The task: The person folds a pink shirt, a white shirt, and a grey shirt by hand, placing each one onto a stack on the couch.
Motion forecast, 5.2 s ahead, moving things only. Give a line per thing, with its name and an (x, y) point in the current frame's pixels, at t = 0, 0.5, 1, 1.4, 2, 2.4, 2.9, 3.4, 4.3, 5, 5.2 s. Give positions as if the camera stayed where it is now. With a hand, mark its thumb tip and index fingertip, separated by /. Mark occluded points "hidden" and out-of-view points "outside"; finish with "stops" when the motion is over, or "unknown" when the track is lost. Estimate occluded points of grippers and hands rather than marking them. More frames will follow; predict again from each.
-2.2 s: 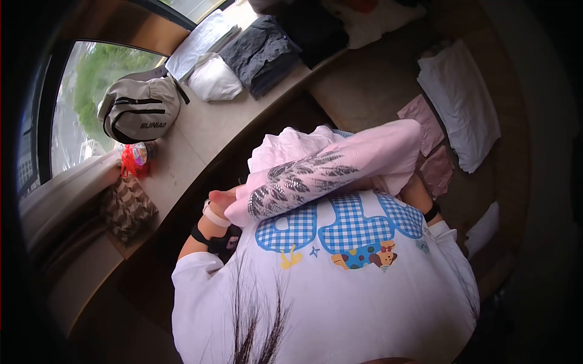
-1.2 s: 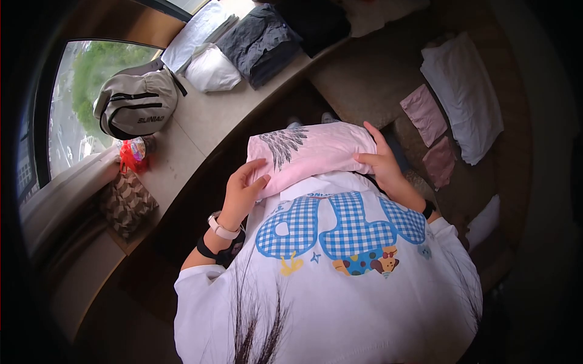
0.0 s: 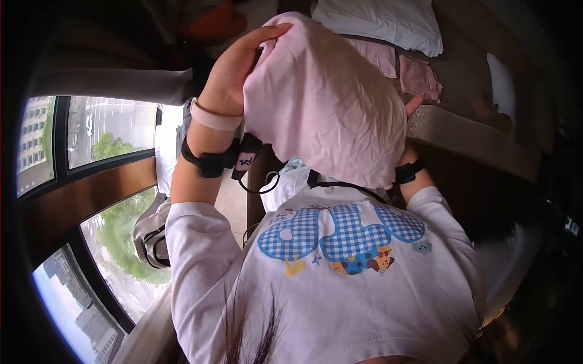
light pink shirt with wing print: (323, 100) (417, 111) (408, 68) (377, 48) (379, 47) (374, 52) stops
dusty pink folded garment: (420, 78) (420, 78) (420, 78) (420, 78) (420, 78) (420, 78) (420, 78) (417, 71) (402, 68) (371, 59) (377, 49)
left hand: (272, 23)/(295, 28) (372, 104)/(376, 104) (367, 78)/(369, 75) (350, 63)/(350, 64) (349, 66)/(348, 63) (346, 71)/(344, 71) (336, 105)/(338, 106) (384, 80)/(386, 84) (391, 62)/(389, 55) (350, 70)/(351, 71) (353, 49)/(355, 50)
right hand: (374, 110)/(358, 113) (429, 122)/(421, 109) (420, 84)/(416, 79) (397, 71)/(396, 71) (395, 74)/(395, 74) (392, 81)/(391, 82) (411, 92)/(407, 97) (421, 82)/(418, 81) (417, 69)/(412, 65) (390, 70)/(389, 70) (395, 49)/(398, 47)

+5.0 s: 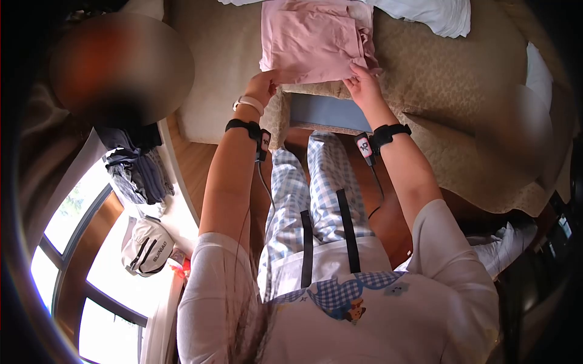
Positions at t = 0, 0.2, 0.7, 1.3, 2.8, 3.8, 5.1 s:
dusty pink folded garment: (317, 43) (319, 33) (316, 36) (304, 37) stops
plain white shirt: (149, 213) (149, 213) (149, 213) (149, 213) (162, 232) (168, 239) (139, 340)
left hand: (276, 72)/(278, 73) (265, 44)/(272, 42) (273, 67)/(273, 66) (289, 140)/(292, 141) (186, 254)/(184, 248) (188, 231)/(187, 228) (151, 336)/(143, 326)
right hand: (352, 65)/(354, 61) (359, 35)/(368, 26) (350, 69)/(349, 68) (356, 144)/(357, 145) (241, 198)/(244, 198) (251, 217)/(254, 217) (153, 335)/(146, 322)

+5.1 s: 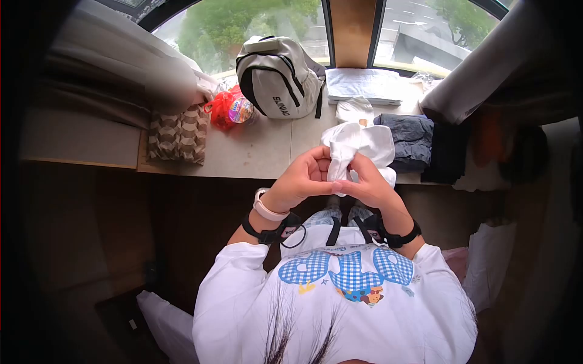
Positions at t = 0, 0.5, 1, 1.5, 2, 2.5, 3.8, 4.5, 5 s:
plain white shirt: (358, 153) (346, 186) (342, 186) (354, 227) (378, 304) (360, 276) (386, 197) (366, 237) (373, 241)
left hand: (339, 186)/(344, 154) (357, 186)/(357, 178) (334, 166)/(338, 164) (301, 212)/(302, 195) (306, 325)/(308, 331) (392, 239)/(387, 252) (339, 186)/(367, 148) (347, 210)/(349, 207) (351, 201)/(350, 199)
right hand: (332, 185)/(329, 151) (356, 169)/(340, 160) (380, 155)/(373, 147) (432, 188)/(428, 180) (452, 309)/(437, 317) (390, 254)/(390, 247) (429, 187)/(433, 185) (383, 219)/(378, 201) (388, 218)/(390, 203)

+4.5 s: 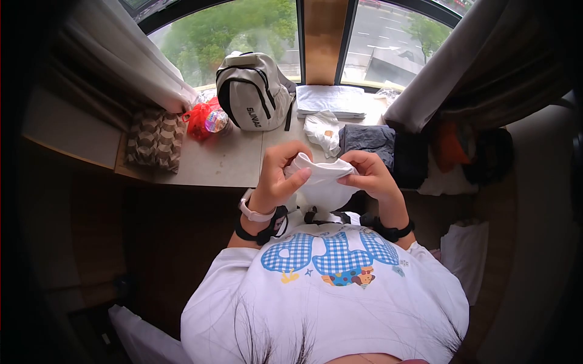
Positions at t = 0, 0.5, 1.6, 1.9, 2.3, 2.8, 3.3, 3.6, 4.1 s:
plain white shirt: (322, 181) (328, 186) (335, 212) (332, 228) (327, 218) (313, 198) (286, 176) (280, 170) (281, 184)
left hand: (306, 166)/(307, 167) (308, 156)/(308, 159) (307, 265)/(310, 246) (339, 276)/(337, 263) (365, 270)/(346, 257) (317, 191)/(328, 180) (264, 166)/(277, 159) (221, 162)/(227, 154) (230, 171)/(234, 173)
right hand: (340, 183)/(334, 168) (344, 184)/(344, 169) (365, 234)/(364, 226) (369, 266)/(376, 252) (364, 255)/(386, 244) (337, 210)/(338, 196) (312, 192)/(310, 186) (334, 175)/(338, 174) (331, 199)/(327, 189)

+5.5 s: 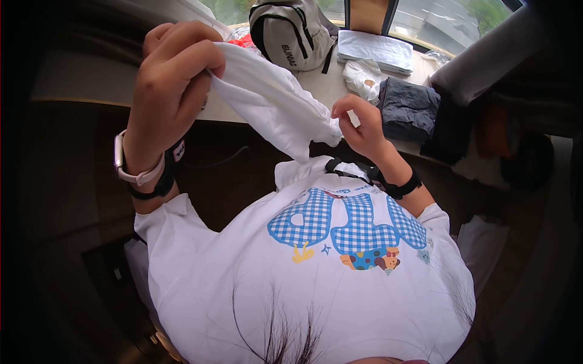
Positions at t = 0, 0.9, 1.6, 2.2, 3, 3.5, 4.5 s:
plain white shirt: (275, 103) (282, 112) (305, 111) (304, 121) (330, 111) (329, 158) (351, 200)
left hand: (205, 67)/(210, 69) (232, 80)/(234, 82) (264, 92)/(268, 91) (266, 104)/(269, 103) (246, 84)/(249, 64) (270, 148)/(254, 129) (349, 264)/(363, 264)
right hand: (340, 115)/(339, 113) (311, 140)/(310, 128) (323, 133)/(320, 125) (331, 127)/(331, 120) (418, 123)/(423, 126) (396, 203)/(399, 193) (421, 185)/(423, 179)

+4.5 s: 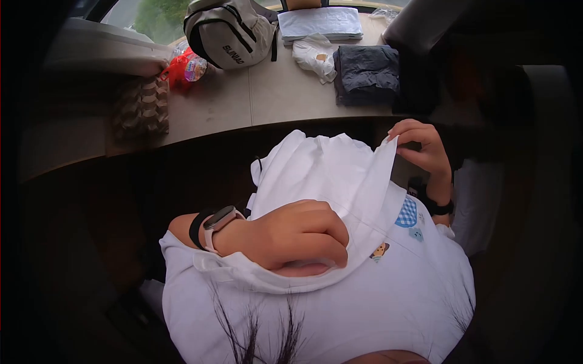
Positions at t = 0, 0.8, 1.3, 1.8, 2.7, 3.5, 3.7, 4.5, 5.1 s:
plain white shirt: (319, 191) (341, 196) (304, 206) (294, 197) (289, 185) (298, 183) (299, 184) (299, 191) (291, 192)
left hand: (327, 267)/(343, 263) (325, 304)/(369, 244) (311, 330)/(359, 284) (280, 325)/(342, 270) (271, 315)/(332, 268) (283, 308)/(341, 266) (291, 284)/(342, 267) (295, 284)/(348, 268) (289, 283)/(343, 270)
right hand: (396, 151)/(396, 144) (449, 177)/(453, 173) (292, 145)/(275, 123) (339, 148)/(329, 125) (354, 151)/(320, 118) (341, 155)/(325, 123) (337, 155)/(319, 136) (309, 163)/(304, 161) (319, 148)/(306, 135)

